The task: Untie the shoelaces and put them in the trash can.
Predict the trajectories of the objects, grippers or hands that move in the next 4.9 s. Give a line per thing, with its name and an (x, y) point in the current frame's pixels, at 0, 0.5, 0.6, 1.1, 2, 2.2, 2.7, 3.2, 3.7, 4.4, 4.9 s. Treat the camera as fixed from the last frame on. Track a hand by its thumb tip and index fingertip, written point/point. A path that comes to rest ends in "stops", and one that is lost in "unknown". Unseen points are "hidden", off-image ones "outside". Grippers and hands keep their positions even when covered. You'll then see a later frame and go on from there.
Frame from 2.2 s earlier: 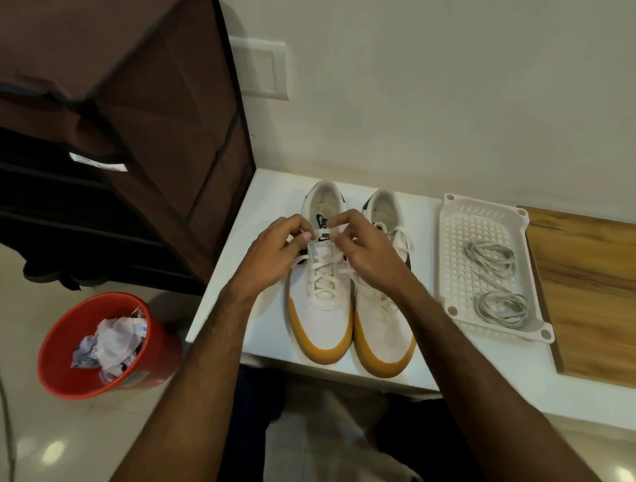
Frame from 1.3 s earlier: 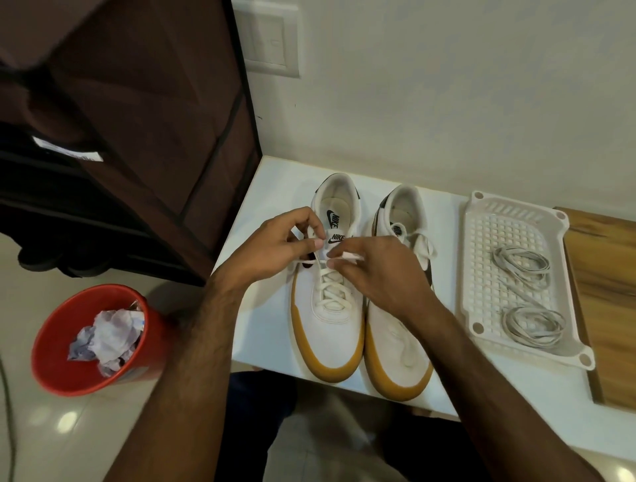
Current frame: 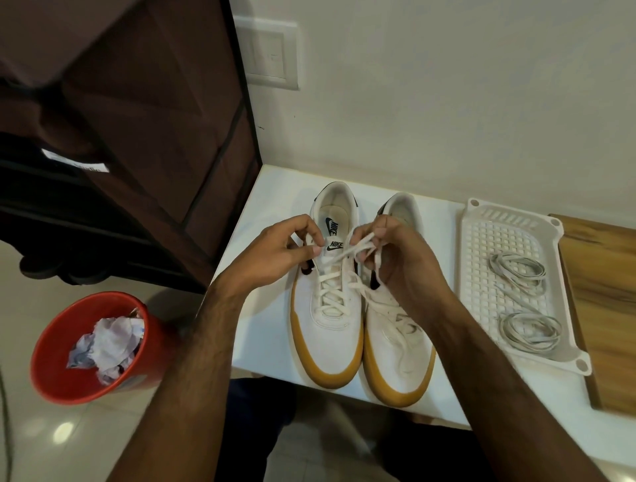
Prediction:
white shoelace: (340, 260) (341, 279) (343, 285) (340, 286) (338, 275) (339, 279) (353, 278) (354, 276) (354, 272) (334, 271) (337, 268)
white Nike sneaker with yellow sole: (396, 310) (396, 310) (396, 310) (396, 310) (396, 310) (396, 310) (396, 310) (405, 295) (429, 261) (437, 245) (437, 245)
white Nike sneaker with yellow sole: (329, 290) (330, 290) (330, 290) (334, 292) (333, 279) stops
left hand: (320, 247)/(322, 243) (324, 246)/(325, 244) (329, 249)/(330, 249) (341, 273)/(338, 267) (339, 256)/(335, 251) (343, 264)/(343, 250) (342, 257)/(335, 256) (339, 257)/(335, 258) (340, 257)/(337, 256) (337, 253)/(333, 254) (324, 228)/(330, 219)
right hand: (374, 232)/(374, 242) (361, 245)/(358, 249) (381, 239)/(376, 255) (356, 252)/(363, 265) (350, 239)/(363, 255) (352, 239)/(362, 255) (410, 244)/(398, 233) (390, 246)/(418, 209) (413, 218)/(439, 193) (348, 243)/(342, 245) (354, 248)/(349, 249)

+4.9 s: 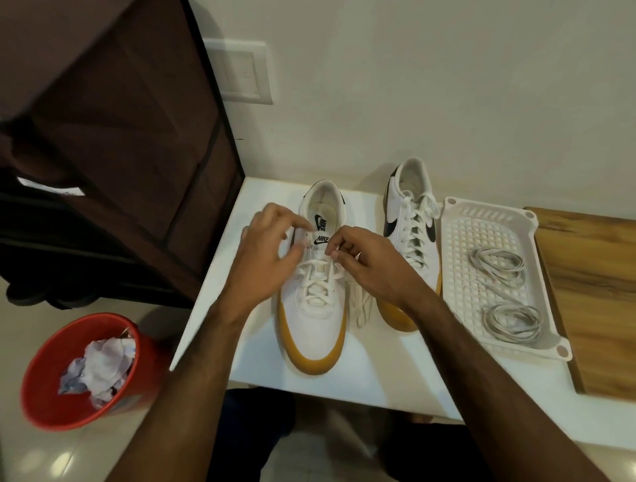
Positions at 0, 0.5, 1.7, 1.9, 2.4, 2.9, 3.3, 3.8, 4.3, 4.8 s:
white shoelace: (318, 273) (318, 267) (314, 282) (316, 279) (323, 289) (316, 278) (324, 288) (308, 272) (318, 275) (320, 284)
left hand: (304, 236)/(309, 226) (294, 227)/(296, 231) (253, 221)/(221, 205) (299, 228)/(274, 209) (327, 284)/(327, 275) (290, 264)/(291, 269) (328, 276)/(329, 269) (253, 246)/(255, 241) (301, 244)/(296, 245) (325, 267)/(326, 257)
right hand: (335, 253)/(329, 254) (337, 252)/(336, 254) (334, 250)/(332, 253) (332, 251)/(328, 252) (337, 258)/(331, 259) (339, 263)/(337, 262) stops

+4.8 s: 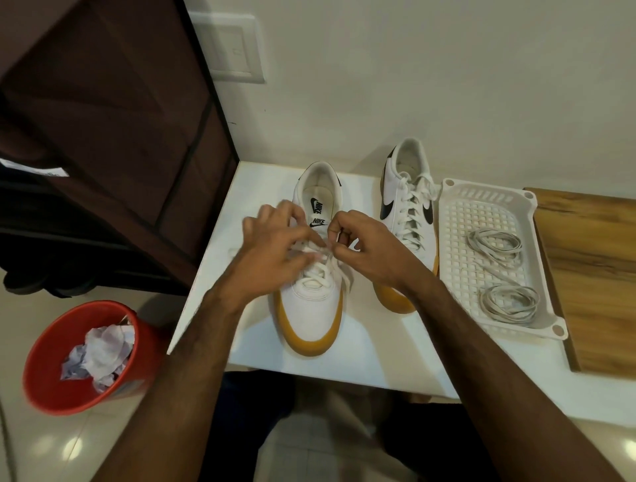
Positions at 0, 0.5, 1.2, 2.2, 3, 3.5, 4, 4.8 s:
white shoelace: (315, 266) (292, 260) (301, 266) (298, 266) (296, 259) (320, 260) (302, 270) (301, 268)
left hand: (320, 249)/(321, 240) (203, 204)/(206, 212) (296, 224)/(286, 215) (298, 227)/(289, 219) stops
right hand: (333, 247)/(332, 244) (335, 247)/(333, 244) (298, 259)/(300, 247) (300, 256)/(303, 252) (297, 256)/(299, 243) (379, 247)/(372, 239) (305, 255)/(303, 252) (305, 255)/(303, 255)

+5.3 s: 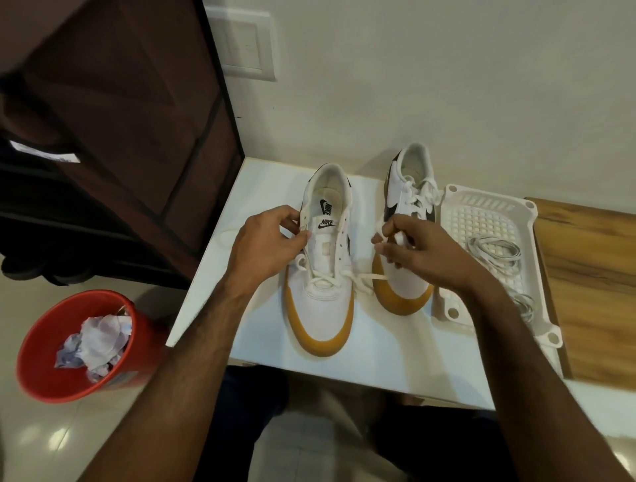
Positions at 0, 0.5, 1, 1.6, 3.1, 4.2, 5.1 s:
white shoelace: (336, 276) (320, 276) (306, 268) (314, 265) (307, 264) (337, 282) (337, 284)
white Nike sneaker with yellow sole: (321, 264) (321, 264) (308, 255) (317, 254) stops
left hand: (312, 229)/(301, 218) (319, 238)/(306, 203) (300, 225)/(307, 226) stops
right hand: (376, 244)/(382, 246) (323, 272)/(321, 265) (306, 253)/(303, 254) (323, 246)/(325, 247) (314, 255)/(311, 253) (365, 299)/(362, 306) (329, 261)/(330, 261)

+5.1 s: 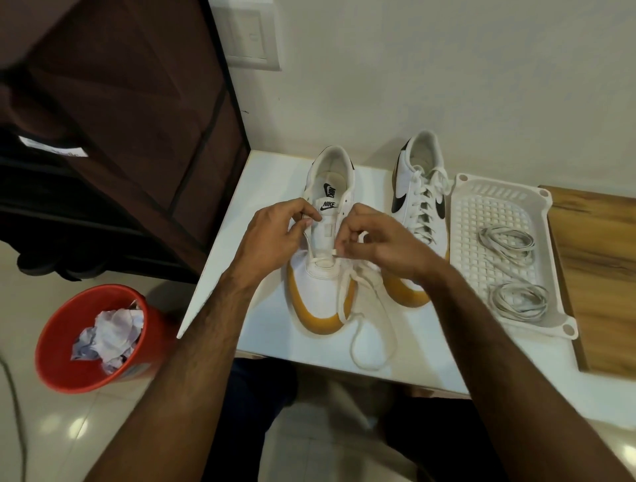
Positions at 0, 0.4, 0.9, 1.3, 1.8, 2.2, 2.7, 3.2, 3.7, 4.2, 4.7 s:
white shoelace: (346, 276) (362, 282) (361, 280) (361, 276) (345, 260) (350, 265) (336, 254) (347, 266) (347, 263) (343, 255) (346, 261)
left hand: (310, 219)/(317, 216) (317, 221)/(322, 218) (339, 251)/(334, 236) (334, 256)/(335, 255) (303, 243)/(303, 232) (334, 253)/(339, 245) (266, 230)/(259, 228) (330, 243)/(329, 240) (321, 232)/(327, 219) (287, 214)/(290, 209) (335, 259)/(338, 250)
right hand: (337, 253)/(338, 253) (374, 279)/(386, 295) (339, 229)/(355, 234) (337, 224)/(354, 236) (352, 231)/(362, 243) (353, 231)/(362, 242) (353, 232)/(359, 242) (354, 230)/(359, 243) (354, 230)/(354, 240) stops

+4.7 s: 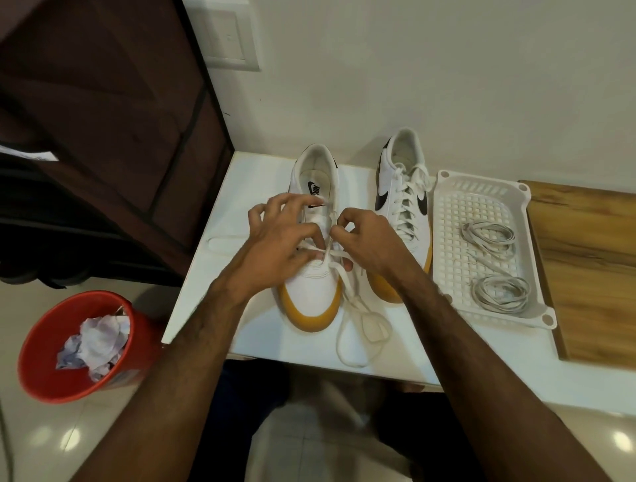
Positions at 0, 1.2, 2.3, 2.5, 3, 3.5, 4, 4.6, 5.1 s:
white shoelace: (330, 259) (298, 262) (303, 255) (318, 256) (299, 260) (321, 252) (305, 259) (300, 259) (319, 249)
left hand: (319, 258)/(321, 249) (295, 230)/(288, 225) stops
right hand: (335, 227)/(336, 235) (307, 258)/(302, 254) (322, 230)/(318, 237) (335, 228)/(326, 236) (303, 252)/(299, 250) (348, 217)/(342, 211) (320, 234)/(324, 231) (311, 257)/(305, 252) (370, 205)/(364, 197)

